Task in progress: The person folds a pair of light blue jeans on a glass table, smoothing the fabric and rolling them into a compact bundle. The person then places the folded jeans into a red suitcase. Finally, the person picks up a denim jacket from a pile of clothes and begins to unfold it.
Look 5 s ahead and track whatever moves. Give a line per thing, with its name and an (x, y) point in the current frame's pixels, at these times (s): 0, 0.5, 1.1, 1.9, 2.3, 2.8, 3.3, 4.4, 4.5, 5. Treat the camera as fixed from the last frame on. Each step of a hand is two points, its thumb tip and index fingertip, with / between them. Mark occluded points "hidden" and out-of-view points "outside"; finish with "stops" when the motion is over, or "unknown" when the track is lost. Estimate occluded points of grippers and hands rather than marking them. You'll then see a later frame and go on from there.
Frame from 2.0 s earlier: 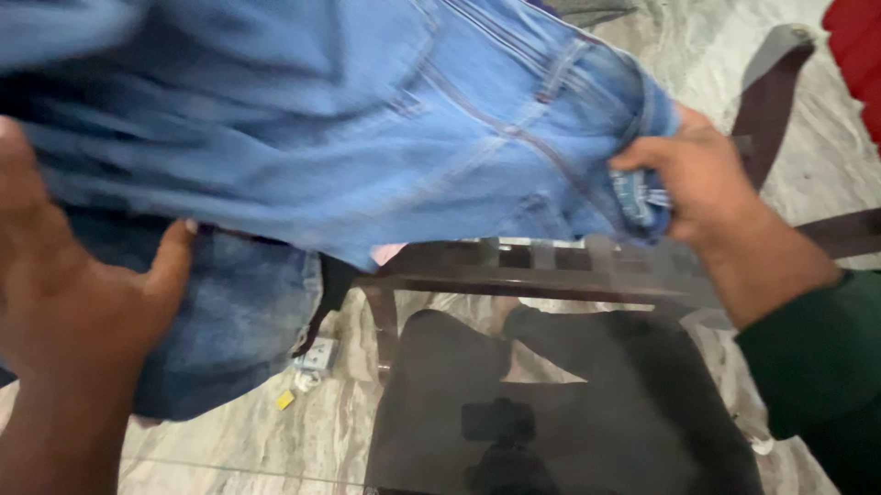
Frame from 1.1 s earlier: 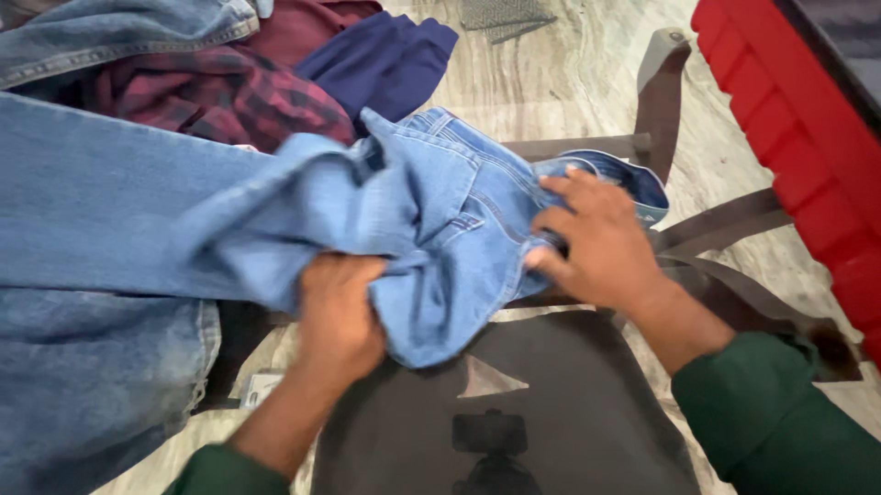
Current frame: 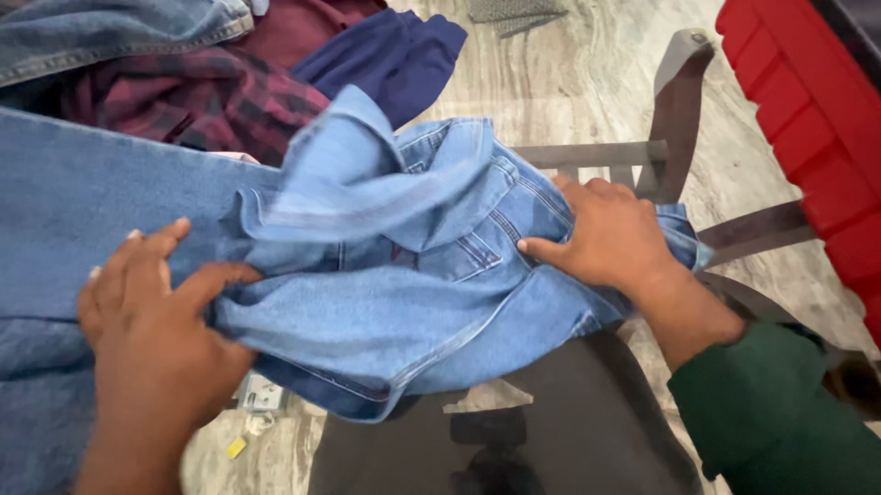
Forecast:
light blue jeans: (379, 268) (360, 276) (354, 274) (427, 309) (511, 348) (528, 354) (707, 80) (554, 177) (558, 176) (522, 187)
left hand: (260, 318)/(246, 277) (146, 330)/(59, 257) (74, 257)/(84, 218) (394, 252)/(409, 227) (434, 268)/(461, 255) (434, 327)/(452, 326) outside (477, 273)/(465, 233) (459, 279)/(448, 225) (322, 257)/(350, 230)
right hand: (528, 249)/(561, 184) (504, 275)/(508, 218) (504, 274)/(510, 201) (562, 266)/(582, 248) (614, 282)/(595, 269) (631, 310)/(604, 299) (748, 112)/(810, 98) (539, 280)/(523, 249) (537, 279)/(531, 238) (688, 208)/(735, 120)

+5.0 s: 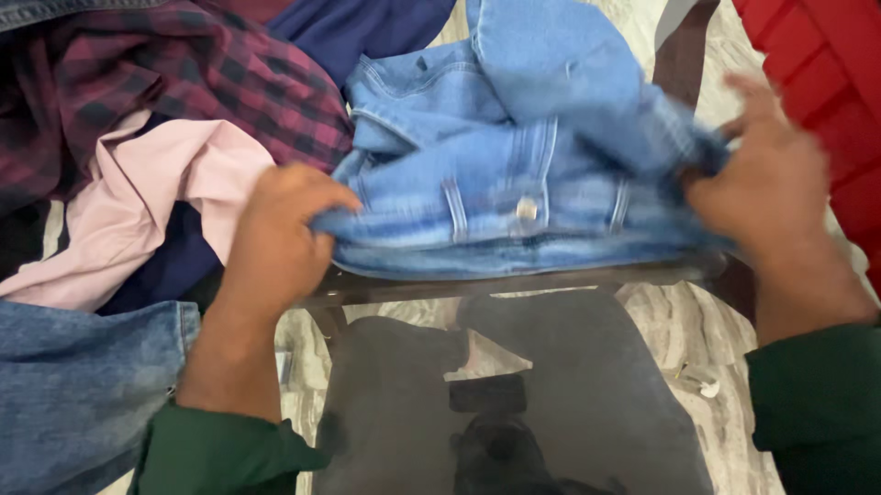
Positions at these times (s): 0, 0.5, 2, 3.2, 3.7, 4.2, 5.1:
light blue jeans: (523, 151) (533, 158) (530, 171) (528, 310) (552, 293) outside (529, 236)
left hand: (321, 229)/(348, 199) (354, 228)/(359, 209) (420, 322)/(431, 264) outside (355, 308)/(354, 273) unknown
right hand: (690, 170)/(740, 76) (643, 161)/(658, 151) (606, 318)/(572, 253) outside/(752, 473) (751, 332)/(688, 304) (726, 135)/(736, 88) (630, 378)/(627, 325)

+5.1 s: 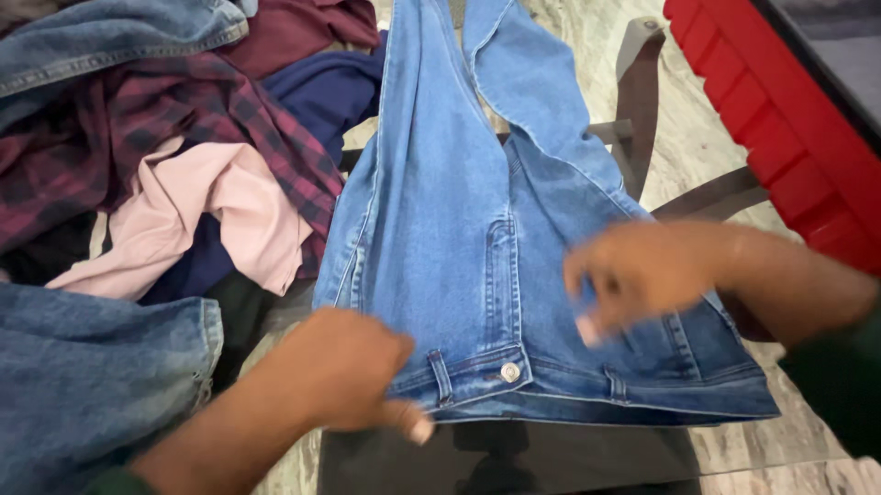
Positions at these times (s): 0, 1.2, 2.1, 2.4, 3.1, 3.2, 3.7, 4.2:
light blue jeans: (502, 220) (459, 224) (427, 218) (426, 218) (428, 208) (429, 210) (449, 200) (478, 221)
left hand: (425, 426)/(397, 363) (368, 237)/(430, 234) (371, 280)/(376, 244) (353, 306)/(342, 251) (293, 305)/(299, 243) (315, 293)/(333, 236) (390, 243)/(406, 235) (395, 260)/(403, 244)
right hand: (592, 332)/(590, 296) (490, 120)/(444, 117) (443, 232)/(440, 192) (450, 265)/(436, 213) (501, 233)/(469, 218) (533, 228)/(482, 216) (528, 288)/(485, 233) (539, 252)/(522, 248)

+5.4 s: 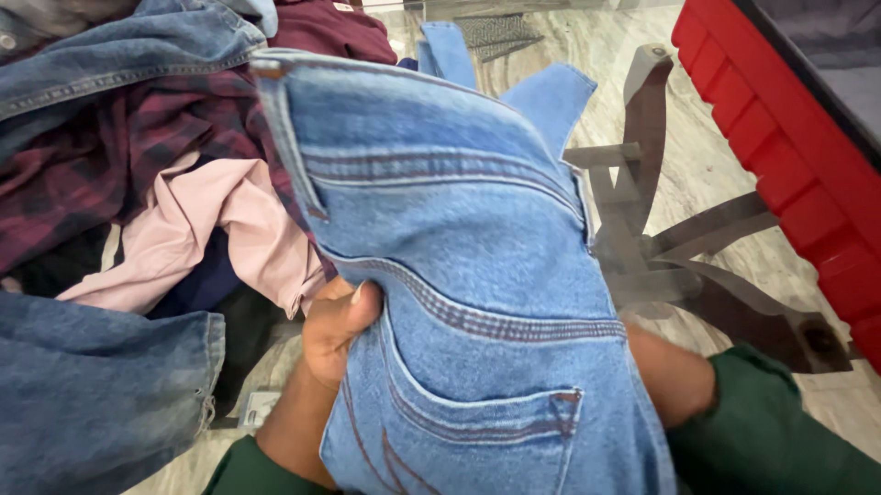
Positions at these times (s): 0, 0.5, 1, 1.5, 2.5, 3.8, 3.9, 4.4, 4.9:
light blue jeans: (475, 289) (459, 284) (485, 297) (507, 267) (506, 171) (470, 188) (466, 189) (477, 178) (474, 163)
left hand: (364, 290)/(417, 254) (327, 263)/(379, 234) (377, 220)/(421, 208) (401, 254)/(437, 172) (465, 290)/(464, 270) (309, 203)/(277, 201) (311, 205)/(281, 207) (361, 212)/(343, 173) (266, 191)/(178, 127)
right hand: (521, 231)/(486, 231) (522, 237)/(493, 239) (617, 209)/(518, 258) (635, 224)/(581, 167) (597, 303)/(558, 219) (491, 258)/(501, 210) (472, 292)/(474, 236) (516, 218)/(523, 189) (543, 221)/(535, 191)

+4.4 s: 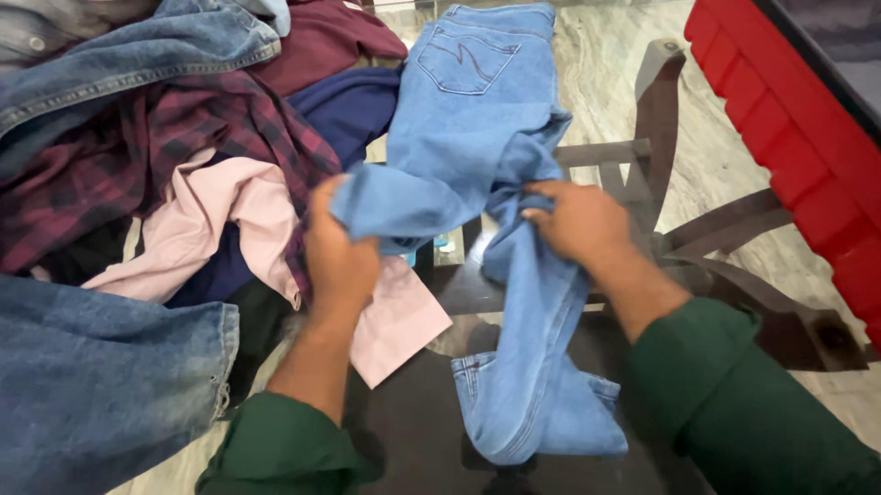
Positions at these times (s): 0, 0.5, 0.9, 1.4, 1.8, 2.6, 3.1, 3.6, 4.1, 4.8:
light blue jeans: (482, 179) (479, 164) (489, 166) (500, 178) (507, 180) (494, 189) (491, 187) (476, 193) (490, 200) (492, 207)
left hand: (367, 213)/(349, 174) (274, 193)/(188, 131) (184, 191)/(79, 185) (452, 189)/(416, 168) (466, 189)/(432, 175) (431, 207)/(422, 159) (430, 228)/(388, 195) (480, 307)/(441, 219) (445, 245)/(420, 215) (471, 361)/(504, 337)
right hand: (521, 218)/(528, 189) (548, 221)/(540, 191) (519, 249)/(513, 217) (537, 218)/(549, 199) (539, 205)/(534, 208) (560, 208)/(569, 186) (536, 242)/(571, 203) (559, 303)/(530, 219) (583, 197)/(616, 187) (617, 307)/(578, 294)

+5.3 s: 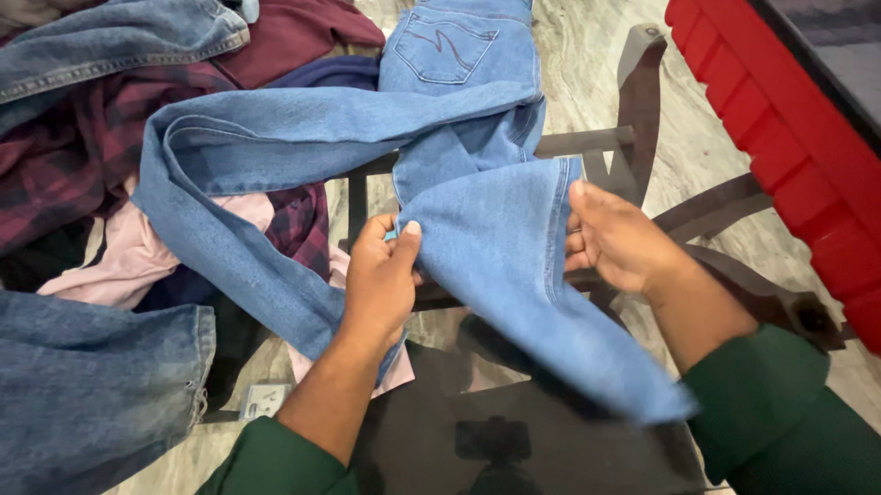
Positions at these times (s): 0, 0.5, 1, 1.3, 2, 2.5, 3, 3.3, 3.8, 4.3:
light blue jeans: (482, 193) (481, 193) (481, 194) (481, 193) (488, 197) (487, 196) (481, 196) (473, 196) (472, 196) (464, 185)
left hand: (416, 226)/(420, 224) (483, 330)/(483, 246) (447, 326)/(482, 323) (458, 358)/(495, 260) (429, 273)/(431, 197) (480, 312)/(481, 247) (459, 289)/(453, 240) (468, 301)/(465, 234) (486, 374)/(487, 343) (471, 260)/(470, 205)
right hand: (568, 199)/(550, 193) (564, 267)/(531, 196) (560, 240)/(540, 176) (548, 233)/(539, 175) (551, 229)/(572, 184) (531, 385)/(505, 346) (507, 273)/(508, 222) (510, 292)/(513, 279) (549, 201)/(560, 184) (493, 209)/(492, 174)

